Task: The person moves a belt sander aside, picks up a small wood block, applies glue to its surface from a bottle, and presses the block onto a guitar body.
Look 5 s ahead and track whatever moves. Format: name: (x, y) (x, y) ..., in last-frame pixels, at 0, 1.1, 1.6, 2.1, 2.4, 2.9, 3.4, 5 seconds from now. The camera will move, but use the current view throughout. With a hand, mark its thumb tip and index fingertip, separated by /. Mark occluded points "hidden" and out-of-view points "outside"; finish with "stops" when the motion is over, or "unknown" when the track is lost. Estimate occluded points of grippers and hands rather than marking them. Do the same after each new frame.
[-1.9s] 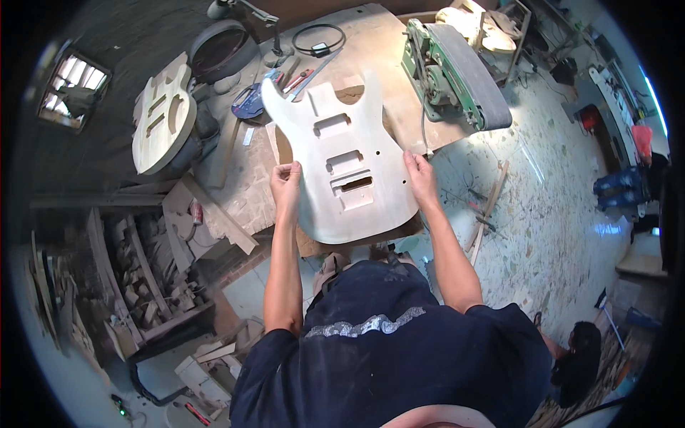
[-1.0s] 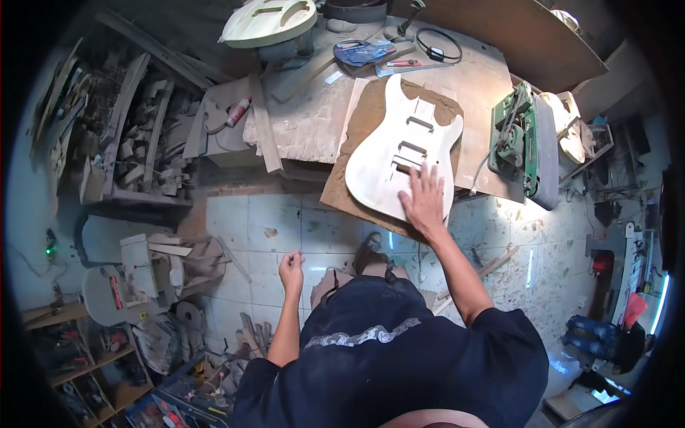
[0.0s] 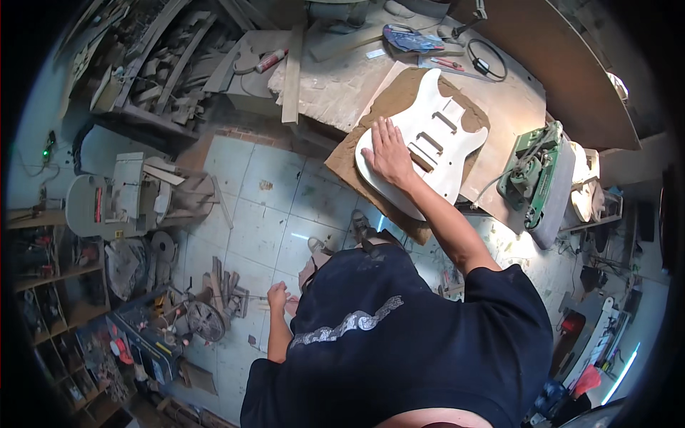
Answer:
right hand: (364, 150)/(378, 123) (423, 222)/(441, 200) (436, 191)/(451, 170) (460, 136)/(474, 124) (466, 132)/(483, 124) (450, 130)/(472, 125) (373, 155)/(370, 135) (241, 357)/(242, 350)

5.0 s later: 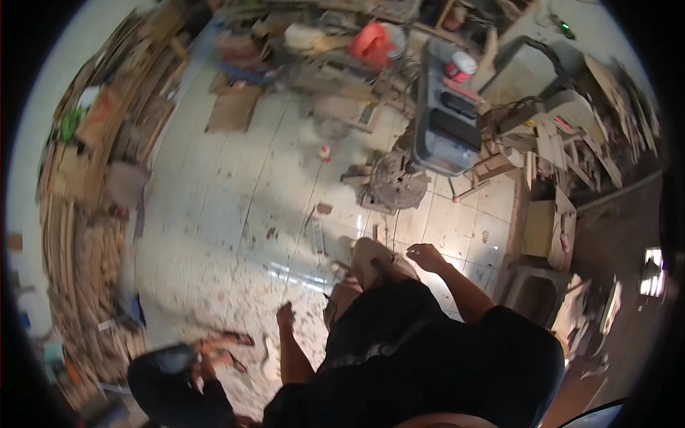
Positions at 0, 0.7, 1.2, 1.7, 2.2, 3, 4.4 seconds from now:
white glue bottle with red label: (324, 153) (324, 153) (324, 153) (336, 150) (305, 129) (360, 141) (439, 344)
red glue nozzle cap: (324, 150) (324, 150) (324, 150) (339, 149) (317, 124) (362, 113) (463, 389)
left hand: (290, 301)/(289, 300) (288, 204)/(286, 206) (286, 214)/(282, 212) (272, 211)/(268, 209) (291, 174)/(286, 150) (363, 168)/(366, 137) (421, 335)/(440, 344)
right hand: (408, 254)/(409, 251) (367, 193)/(369, 194) (341, 166)/(347, 164) (340, 153)/(344, 156) (324, 134)/(325, 138) (347, 124)/(378, 133) (445, 374)/(452, 374)

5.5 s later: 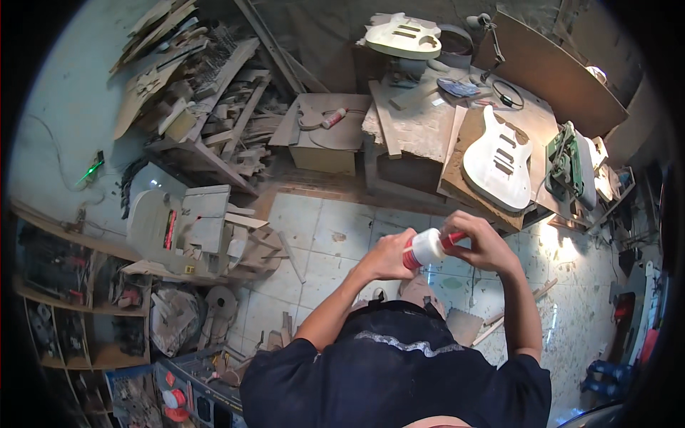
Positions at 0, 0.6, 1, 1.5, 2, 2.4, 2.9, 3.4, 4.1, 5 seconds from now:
white glue bottle with red label: (422, 249) (441, 139) (438, 119) (433, 101) (418, 101) (412, 112) (417, 108) stops
red glue nozzle cap: (451, 240) (456, 143) (456, 131) (462, 122) (454, 125) (446, 126) (436, 118) (432, 125) (431, 101) (422, 105)
left hand: (413, 269)/(413, 242) (428, 182)/(426, 158) (422, 159)/(425, 140) (420, 136)/(429, 123) (423, 131)/(419, 116) (417, 142)/(413, 125) (399, 134)/(401, 117) (418, 115)/(420, 122) (432, 111)/(436, 108) (424, 111)/(426, 110)
right hand: (445, 248)/(446, 233) (456, 153)/(451, 141) (453, 138)/(454, 133) (465, 125)/(457, 119) (445, 118)/(441, 114) (440, 123)/(435, 110) (441, 120)/(437, 105) (444, 130)/(441, 115) (442, 100)/(443, 96) (435, 110)/(441, 104)

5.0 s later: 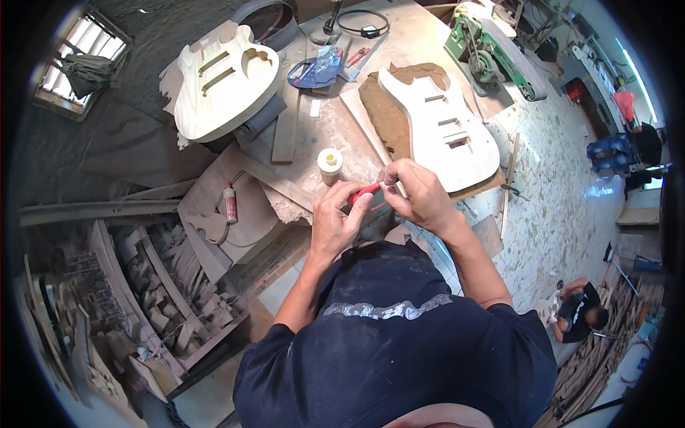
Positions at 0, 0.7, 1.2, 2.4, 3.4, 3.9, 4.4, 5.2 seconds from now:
right hand: (388, 190)/(391, 179) (387, 185)/(387, 171) (393, 189)/(390, 182) (404, 187)/(399, 184) (386, 201)/(383, 191) (382, 192)/(389, 187) (388, 183)/(392, 179) (367, 199)/(361, 188)

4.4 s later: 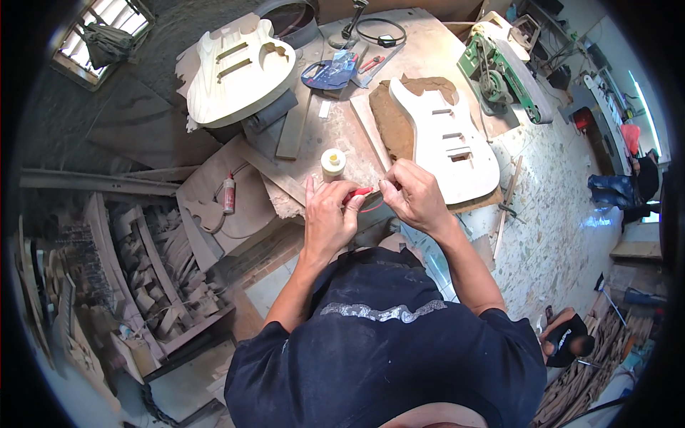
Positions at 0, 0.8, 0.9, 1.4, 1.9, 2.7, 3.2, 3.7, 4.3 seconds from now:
red glue nozzle cap: (361, 193) (357, 192) (357, 192) (335, 156) (334, 158) (333, 156) (326, 151) (282, 163) (280, 159)
left hand: (360, 197)/(358, 190) (362, 194)/(365, 187) (363, 196)/(365, 186) (340, 180)/(313, 153) (349, 174)/(331, 154) (348, 173)/(330, 153) (347, 174)/(328, 154) (347, 176)/(333, 156) (284, 159)/(276, 159)
right hand: (388, 186)/(393, 182) (366, 199)/(361, 188) (365, 196)/(361, 187) (337, 152)/(337, 148) (334, 155)/(340, 151) (328, 160)/(346, 151) (335, 157)/(338, 150) (341, 156)/(343, 144) (381, 197)/(380, 189)

